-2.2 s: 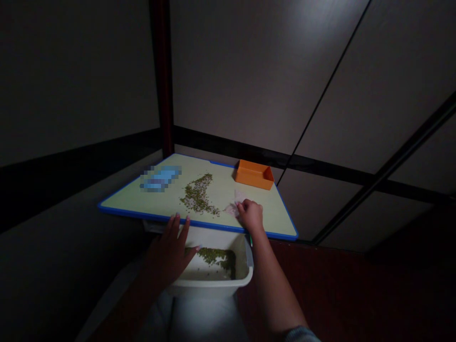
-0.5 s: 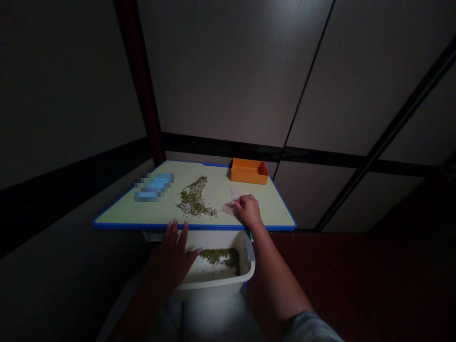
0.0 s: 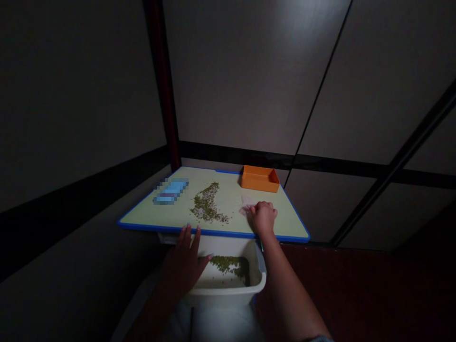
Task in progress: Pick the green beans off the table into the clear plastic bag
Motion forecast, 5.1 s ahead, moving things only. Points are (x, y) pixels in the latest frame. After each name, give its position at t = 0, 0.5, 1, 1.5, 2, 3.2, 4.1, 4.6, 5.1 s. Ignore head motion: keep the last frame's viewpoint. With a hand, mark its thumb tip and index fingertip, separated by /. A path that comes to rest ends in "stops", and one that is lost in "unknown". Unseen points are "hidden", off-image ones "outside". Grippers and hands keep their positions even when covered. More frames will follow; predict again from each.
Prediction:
clear pinkish plastic piece (protractor-like): (247, 210) (244, 208) (243, 210) (242, 203) (246, 199) (246, 202) (235, 200) (237, 205) (237, 209)
right hand: (251, 207)/(254, 210) (250, 205)/(253, 210) (247, 205)/(250, 208) (244, 198)/(248, 200) (251, 194)/(253, 197) (248, 197)/(252, 200) (238, 191)/(243, 197) (237, 198)/(241, 202) (237, 200)/(242, 206)

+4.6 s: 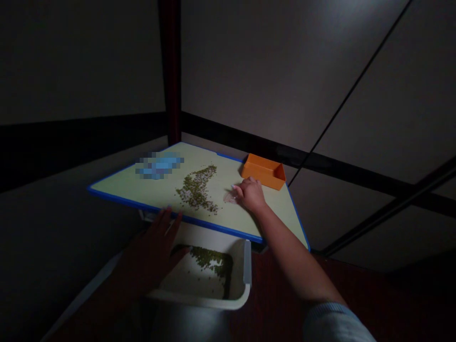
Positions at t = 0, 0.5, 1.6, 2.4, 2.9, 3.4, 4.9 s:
clear pinkish plastic piece (protractor-like): (232, 196) (231, 200) (229, 206) (230, 218) (231, 221) (231, 219) (233, 210)
right hand: (233, 187)/(237, 193) (233, 190)/(237, 197) (228, 195)/(235, 204) (224, 204)/(237, 214) (223, 205)/(239, 215) (223, 203)/(240, 213) (227, 197)/(236, 207)

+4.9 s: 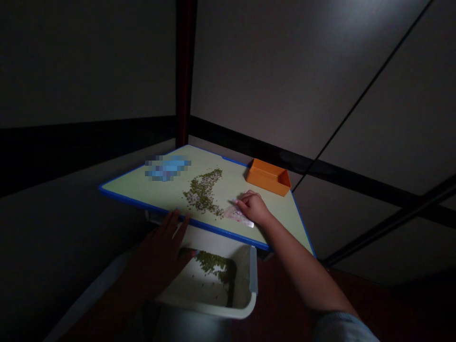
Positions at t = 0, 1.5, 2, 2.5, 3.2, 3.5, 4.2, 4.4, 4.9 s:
clear pinkish plastic piece (protractor-like): (239, 215) (238, 210) (238, 206) (243, 199) (246, 198) (248, 204) (246, 200) stops
left hand: (192, 249)/(188, 219) (191, 249)/(188, 219) (192, 249)/(188, 219) (192, 249)/(187, 219) (189, 248)/(184, 219) (186, 248)/(183, 218) (183, 248)/(184, 217) stops
right hand: (234, 201)/(242, 212) (238, 196)/(242, 207) (239, 194)/(244, 203) (247, 189)/(254, 196) (254, 186)/(256, 198) (247, 194)/(253, 202) (245, 191)/(252, 193) (246, 188)/(252, 194) (267, 183)/(270, 189)

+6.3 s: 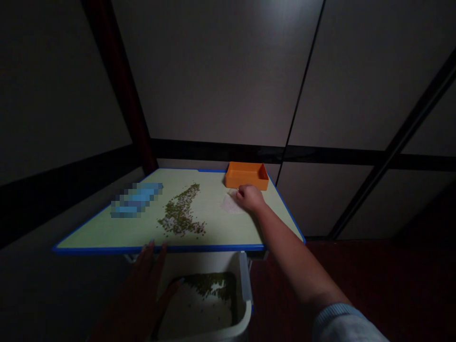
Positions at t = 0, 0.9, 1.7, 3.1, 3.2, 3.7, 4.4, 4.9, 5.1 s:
left hand: (175, 281)/(166, 249) (178, 279)/(166, 249) (177, 277)/(167, 249) (188, 282)/(183, 246) (183, 282)/(181, 249) (183, 281)/(182, 249) (169, 283)/(169, 279) (176, 279)/(183, 248) (177, 280)/(182, 248)

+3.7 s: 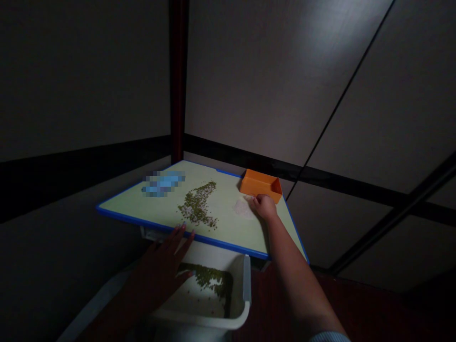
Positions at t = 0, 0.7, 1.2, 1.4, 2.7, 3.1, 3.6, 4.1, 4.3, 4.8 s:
clear pinkish plastic piece (protractor-like): (242, 207) (243, 209) (244, 209) (244, 208) (222, 213) (224, 216) (232, 213) (234, 218) (234, 220) (238, 230)
left hand: (189, 265)/(193, 236) (182, 261)/(181, 258) (183, 262)/(195, 235) stops
right hand: (253, 198)/(255, 202) (253, 199)/(255, 204) (253, 199)/(255, 204) (253, 199)/(255, 204) (227, 211)/(227, 213) (229, 213)/(229, 216) (236, 210)/(240, 214) (242, 217)/(232, 212) (241, 219)/(231, 215) (238, 228)/(234, 223)

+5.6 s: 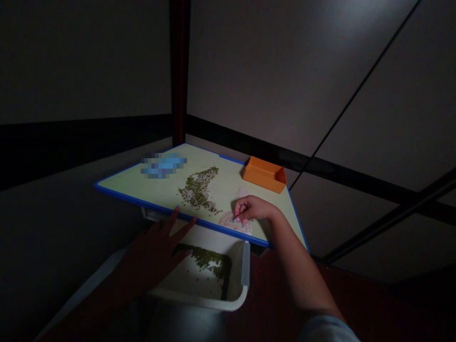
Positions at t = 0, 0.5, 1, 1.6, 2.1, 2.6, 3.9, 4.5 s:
clear pinkish plastic piece (protractor-like): (237, 222) (235, 209) (234, 210) (235, 211) (236, 216) (237, 211) (238, 217) (236, 219)
right hand: (236, 223)/(237, 218) (237, 206)/(236, 204) (235, 206)/(234, 204) (235, 209)/(236, 207) (234, 215)/(240, 211) (239, 210)/(243, 207) (235, 214)/(239, 211) (235, 216)/(238, 212)

